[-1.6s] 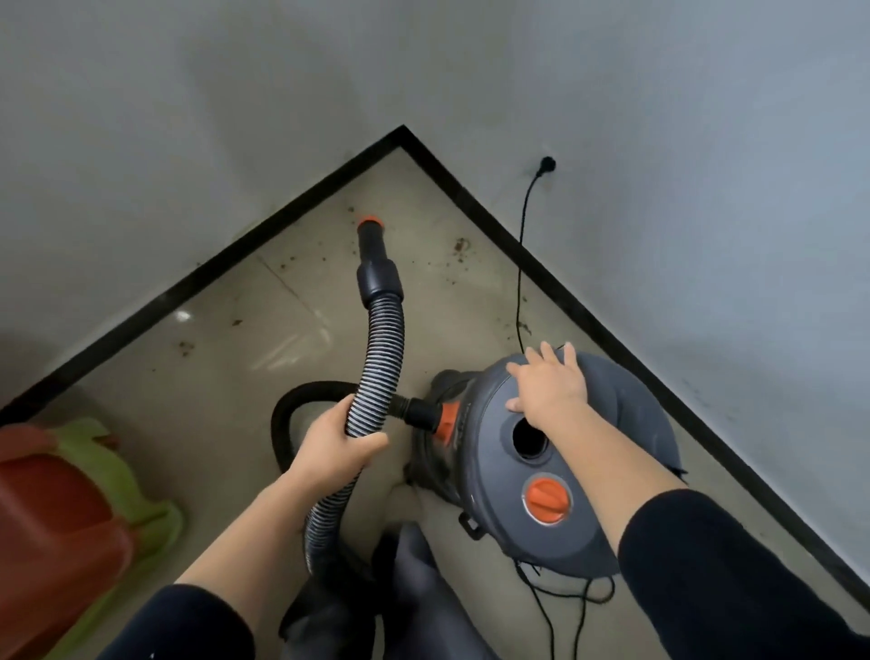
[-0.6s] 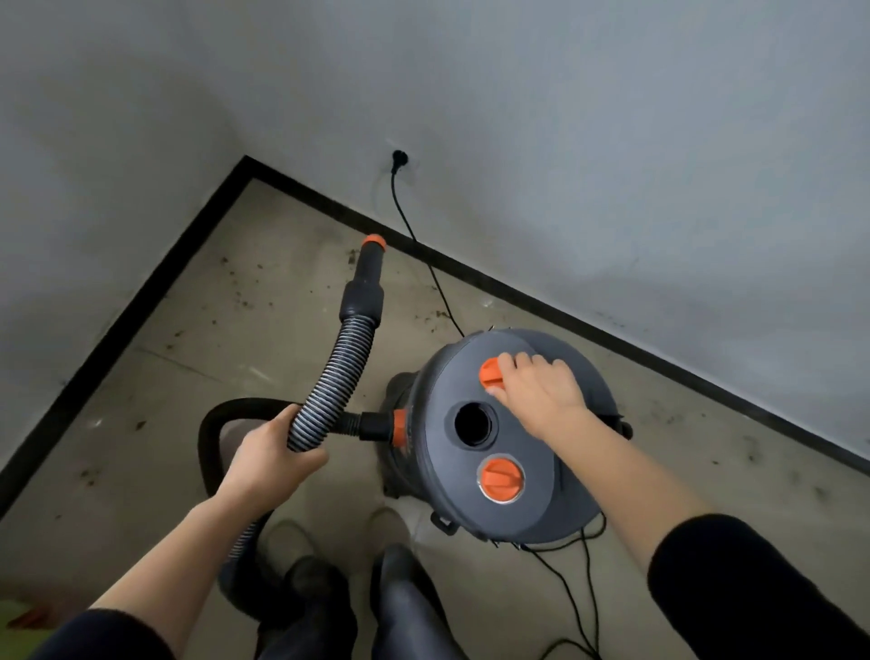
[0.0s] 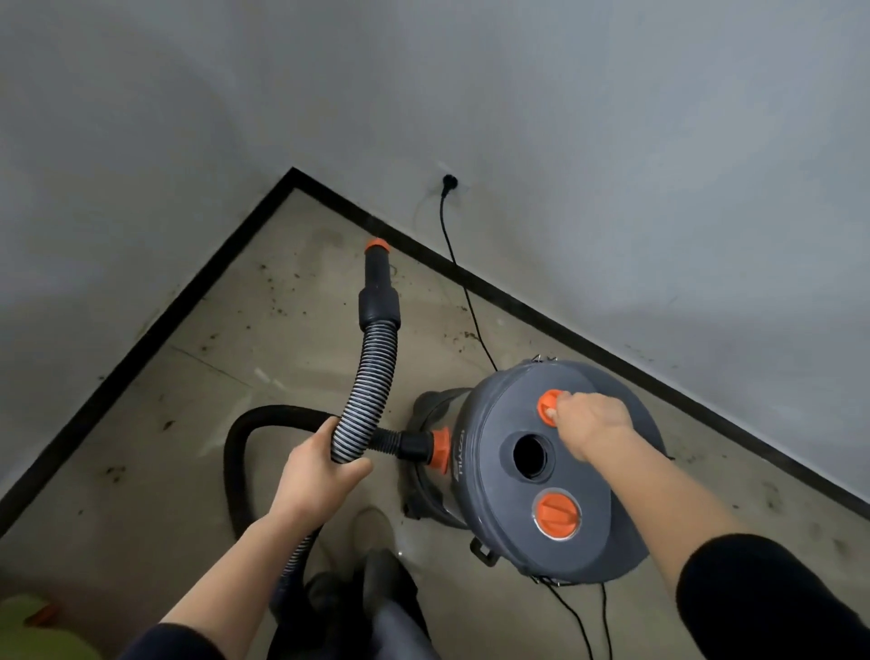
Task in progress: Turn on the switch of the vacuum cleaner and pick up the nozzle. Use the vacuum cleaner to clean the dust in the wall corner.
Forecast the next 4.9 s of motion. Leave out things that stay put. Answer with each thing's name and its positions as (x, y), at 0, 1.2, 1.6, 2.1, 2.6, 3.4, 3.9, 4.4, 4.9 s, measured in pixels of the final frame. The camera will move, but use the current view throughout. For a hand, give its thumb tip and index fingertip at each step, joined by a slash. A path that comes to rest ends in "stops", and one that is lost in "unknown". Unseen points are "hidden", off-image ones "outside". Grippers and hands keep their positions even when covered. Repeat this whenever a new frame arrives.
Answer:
vacuum hose with black and orange nozzle: (379, 329) (197, 376) (181, 440) (180, 449) (157, 482) (158, 511) (163, 496) (157, 491) (156, 488)
left hand: (365, 461)/(356, 439) (145, 446)/(158, 428) (114, 451)/(126, 448) (147, 454)/(154, 455) (131, 488)/(136, 485) (133, 519)/(138, 516) (139, 504)/(145, 498) (131, 498)/(138, 493) (131, 494)/(136, 491)
right hand: (574, 419)/(568, 407) (223, 405)/(199, 371) (206, 457)/(184, 437) (192, 455)/(183, 438) (176, 488)/(159, 472) (175, 511)/(161, 497) (178, 498)/(166, 484) (173, 492)/(159, 479) (170, 489)/(159, 476)

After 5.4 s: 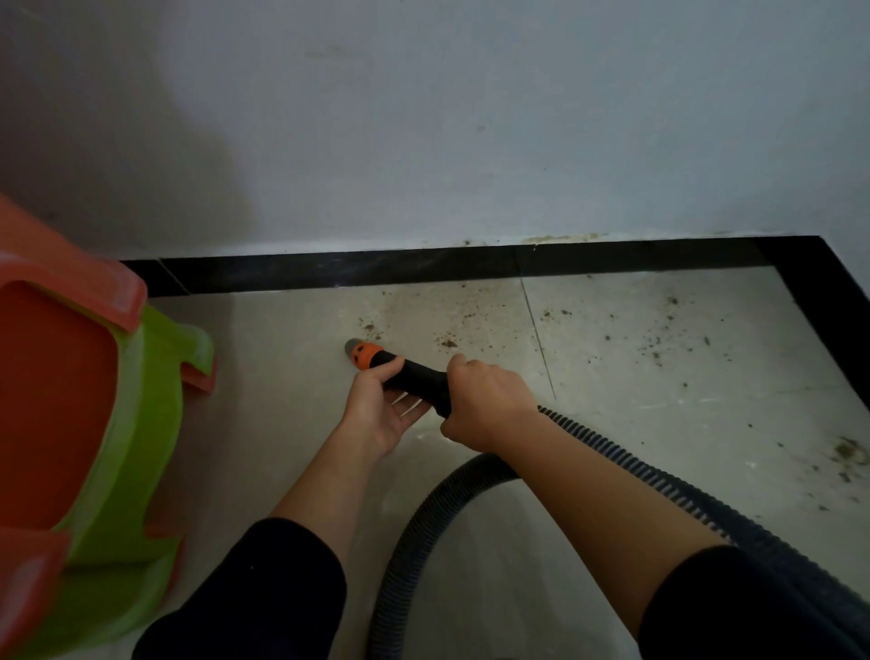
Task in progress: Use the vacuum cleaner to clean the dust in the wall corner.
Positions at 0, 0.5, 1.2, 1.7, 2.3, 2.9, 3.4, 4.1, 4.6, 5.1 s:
vacuum hose with black and orange nozzle: (430, 385) (451, 380) (442, 372) (421, 365) (451, 367) (465, 363) (452, 349) (439, 340) (435, 343) (449, 336)
left hand: (408, 363)/(415, 368) (431, 358)/(435, 362) (423, 352)/(426, 355) (400, 345)/(408, 347) (431, 348)/(435, 351) (444, 341)/(447, 343) (433, 325)/(435, 332) (423, 320)/(422, 326) (413, 317)/(413, 326) (430, 313)/(429, 320)
right hand: (444, 403)/(452, 373) (466, 401)/(472, 366) (455, 391)/(461, 358) (435, 381)/(441, 349) (464, 386)/(471, 355) (474, 382)/(485, 349) (460, 366)/(471, 336) (460, 371)/(460, 313) (441, 372)/(449, 321) (465, 369)/(465, 317)

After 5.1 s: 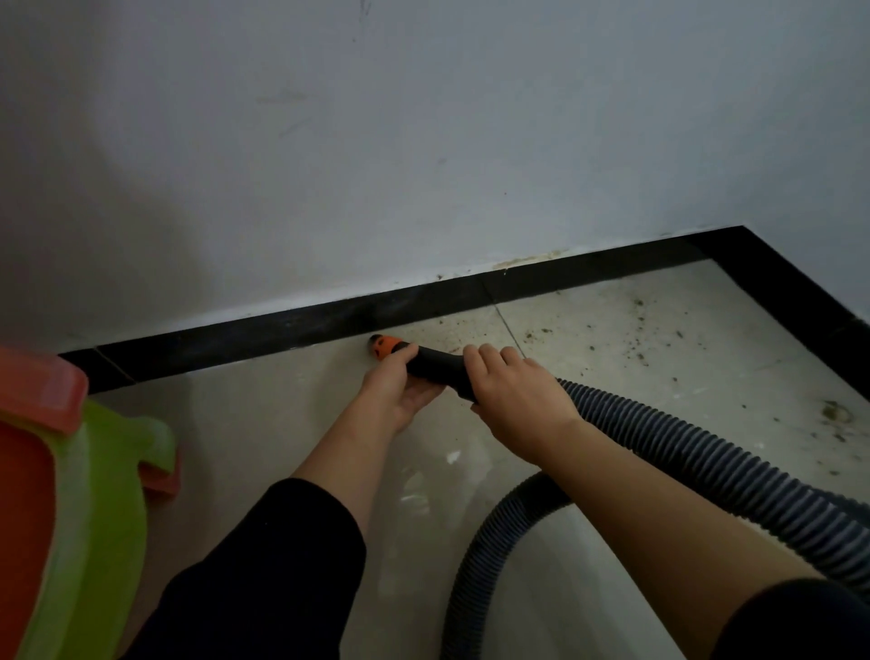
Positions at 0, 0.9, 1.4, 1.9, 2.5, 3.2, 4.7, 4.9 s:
vacuum hose with black and orange nozzle: (449, 369) (518, 427) (548, 452) (577, 451) (559, 433) (521, 411) (517, 464) (534, 470)
left hand: (422, 349)/(421, 358) (479, 410)/(481, 415) (511, 433)/(516, 441) (537, 430)/(540, 441) (522, 415)/(534, 423) (487, 394)/(491, 400) (474, 444)/(487, 455) (485, 450)/(504, 463)
right hand: (475, 400)/(464, 345) (550, 454)/(528, 392) (584, 483)/(560, 418) (610, 482)/(582, 412) (594, 458)/(569, 400) (559, 437)/(533, 381) (548, 495)/(513, 420) (567, 499)/(528, 428)

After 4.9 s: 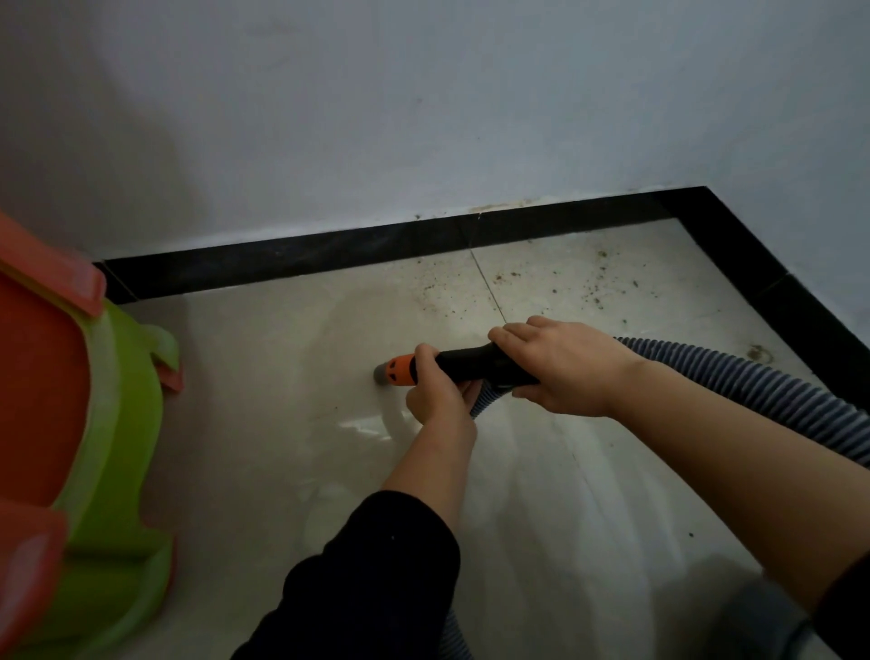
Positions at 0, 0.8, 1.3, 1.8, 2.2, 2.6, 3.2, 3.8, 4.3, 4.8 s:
vacuum hose with black and orange nozzle: (478, 363) (520, 344) (539, 334) (526, 326) (515, 321) (503, 320) (485, 313) (500, 307) (476, 303) (492, 297)
left hand: (442, 350)/(457, 362) (489, 328)/(499, 347) (511, 322)/(521, 339) (503, 315)/(508, 330) (491, 310)/(497, 325) (477, 307)/(483, 319) (460, 299)/(463, 312) (477, 292)/(482, 308) (452, 288)/(456, 304) (468, 284)/(473, 300)
right hand: (500, 382)/(475, 328) (540, 359)/(522, 308) (561, 352)/(545, 305) (549, 341)/(534, 297) (537, 335)/(522, 293) (529, 338)/(511, 293) (511, 332)/(493, 287) (526, 325)/(513, 281) (504, 321)/(488, 276) (516, 312)/(504, 270)

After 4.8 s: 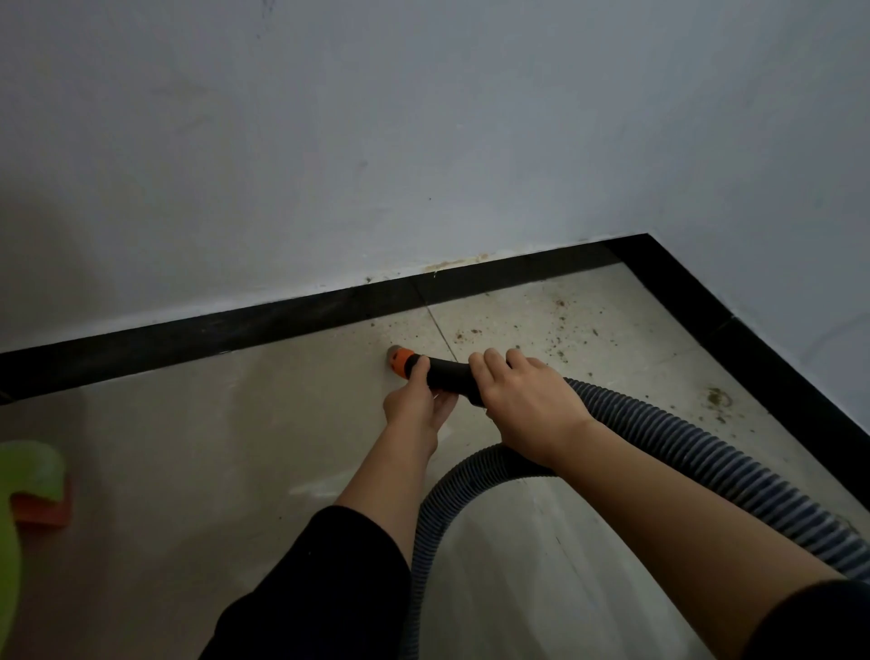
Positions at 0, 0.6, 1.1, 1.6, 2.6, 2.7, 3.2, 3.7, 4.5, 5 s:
vacuum hose with black and orange nozzle: (458, 377) (436, 378) (417, 383) (396, 379) (396, 371) (402, 373) (430, 375) (447, 370) (420, 361) (392, 365)
left hand: (431, 362)/(436, 376) (408, 360)/(413, 377) (387, 363)/(394, 378) (362, 358)/(367, 376) (365, 350)/(366, 368) (370, 351)/(371, 369) (403, 355)/(402, 371) (422, 352)/(426, 367) (392, 345)/(394, 357) (363, 350)/(367, 363)
right hand: (488, 398)/(471, 349) (470, 400)/(449, 349) (449, 406)/(429, 355) (426, 400)/(407, 352) (421, 396)/(409, 352) (427, 397)/(416, 353) (458, 400)/(446, 355) (475, 396)/(465, 354) (444, 384)/(434, 340) (418, 385)/(405, 340)

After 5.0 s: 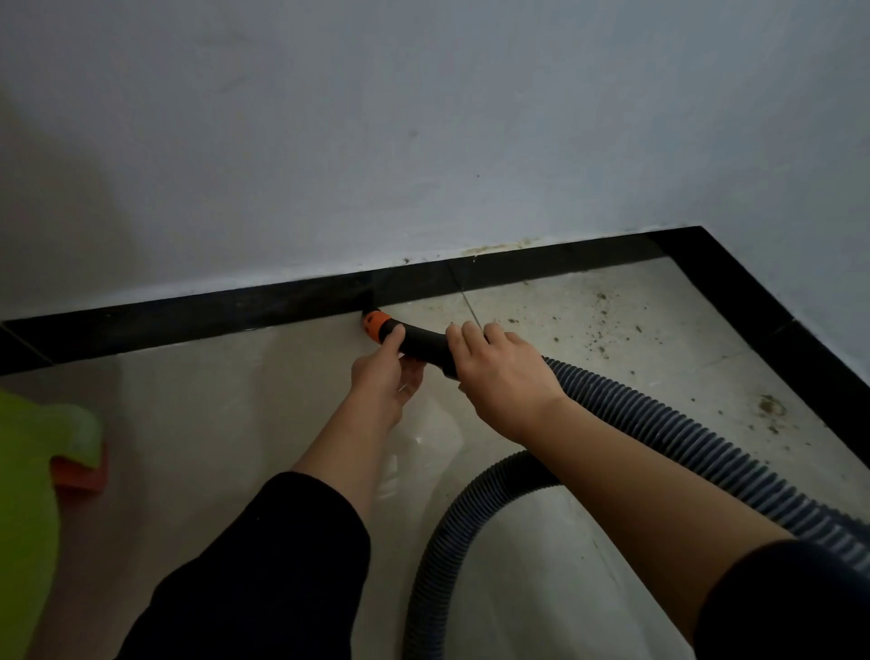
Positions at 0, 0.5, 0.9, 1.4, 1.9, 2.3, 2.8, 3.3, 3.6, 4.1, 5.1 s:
vacuum hose with black and orange nozzle: (434, 348) (405, 360) (437, 355) (476, 352) (489, 342) (496, 348) (501, 367) (513, 371) (513, 361) (509, 341) (523, 364)
left hand: (403, 331)/(405, 345) (372, 341)/(370, 357) (405, 336)/(402, 350) (448, 334)/(446, 347) (462, 323)/(460, 334) (468, 328)/(467, 341) (473, 346)/(476, 359) (485, 350)/(489, 363) (484, 342)/(486, 353) (482, 323)/(482, 336) (497, 345)/(497, 363)
right hand: (462, 371)/(451, 323) (441, 384)/(428, 334) (476, 382)/(462, 330) (518, 377)/(504, 335) (529, 364)/(519, 324) (534, 370)/(525, 328) (543, 388)/(537, 350) (557, 391)/(550, 357) (555, 379)/(547, 344) (541, 355)/(540, 320) (567, 379)/(557, 350)

